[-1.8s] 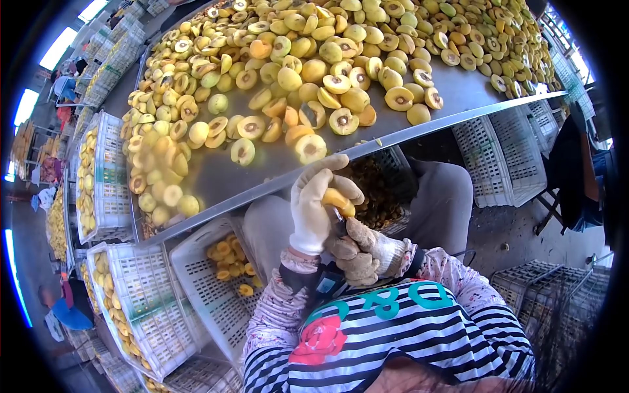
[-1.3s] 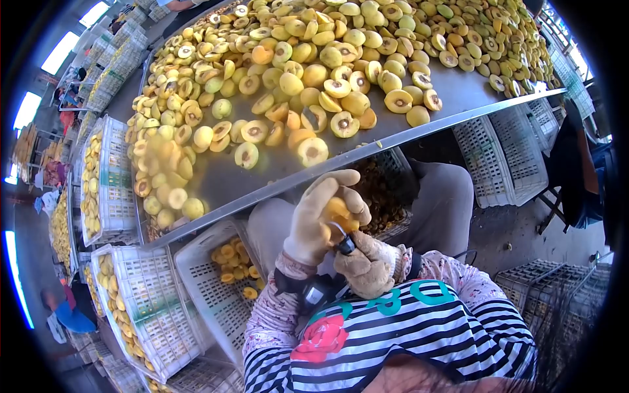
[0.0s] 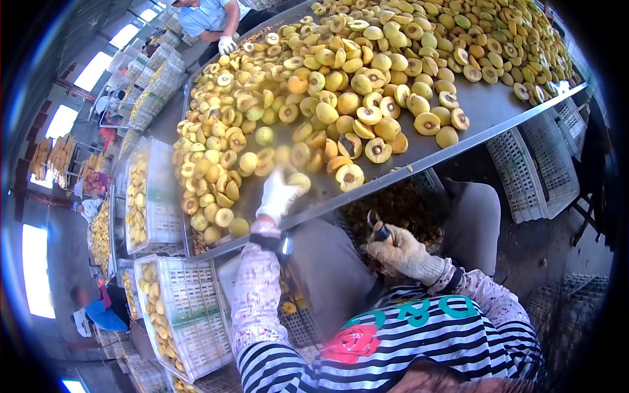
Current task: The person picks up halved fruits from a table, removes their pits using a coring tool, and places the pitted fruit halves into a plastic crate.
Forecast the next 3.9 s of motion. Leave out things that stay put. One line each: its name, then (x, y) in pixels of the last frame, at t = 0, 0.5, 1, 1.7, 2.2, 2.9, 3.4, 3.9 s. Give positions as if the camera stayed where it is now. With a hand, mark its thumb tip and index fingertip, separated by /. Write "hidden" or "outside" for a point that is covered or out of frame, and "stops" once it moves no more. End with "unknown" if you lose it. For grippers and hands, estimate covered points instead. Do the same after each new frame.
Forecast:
metal loop coring tool: (377, 227) (363, 218) (375, 235) (351, 229) (356, 235) (358, 247) (352, 254) (349, 260)
pale yellow-green peach half: (298, 183) (341, 226) (336, 219) (345, 220) (348, 218) (345, 235) hidden hidden
left hand: (300, 185)/(294, 171) (343, 221)/(340, 213) (312, 209)/(328, 201) (321, 208)/(334, 202) (328, 212)/(331, 188) (329, 221)/(336, 199) (350, 230)/(365, 217) (348, 236)/(368, 213)
right hand: (371, 248)/(371, 248) (354, 232)/(357, 216) (368, 249)/(368, 244) (347, 245)/(347, 242) (351, 249)/(347, 254) (355, 259)/(362, 279) (345, 261)/(357, 280) (351, 264)/(367, 286)

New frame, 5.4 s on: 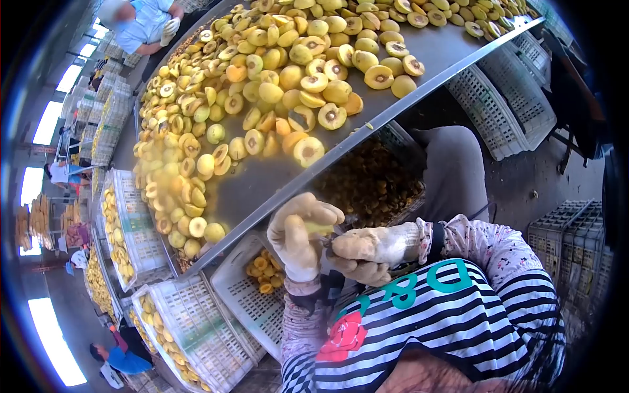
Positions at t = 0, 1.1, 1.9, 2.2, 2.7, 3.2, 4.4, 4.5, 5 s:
metal loop coring tool: (333, 237) (346, 188) (350, 193) (345, 198) (340, 204) (312, 227) (338, 220) (339, 220) (348, 227)
pale yellow-green peach half: (317, 229) (337, 241) hidden hidden hidden hidden hidden hidden hidden
golden yellow peach half: (222, 165) (222, 165) hidden hidden (239, 189) (285, 217) (321, 210) (325, 207) (329, 204)
yellow peach half with pit: (254, 141) (254, 141) (254, 141) (254, 141) (279, 169) stops
yellow peach half: (237, 148) (237, 148) (237, 148) (237, 147) (265, 187) stops
small yellow peach half: (220, 154) (220, 154) (220, 154) (219, 154) (244, 172) stops
left hand: (295, 220)/(311, 200) (340, 236)/(338, 221) (240, 158)/(236, 149) (245, 158)/(235, 138) (234, 180)/(220, 176) (271, 211)/(275, 200) (291, 195)/(306, 178) (295, 194)/(307, 174) (302, 178)/(327, 168)
right hand: (333, 251)/(350, 273) (346, 204)/(354, 212) (349, 214)/(353, 216) (344, 223)/(354, 217) (342, 221)/(342, 221) (315, 242)/(321, 250) (331, 234)/(330, 229) (334, 229)/(338, 239) (358, 229)/(379, 249)

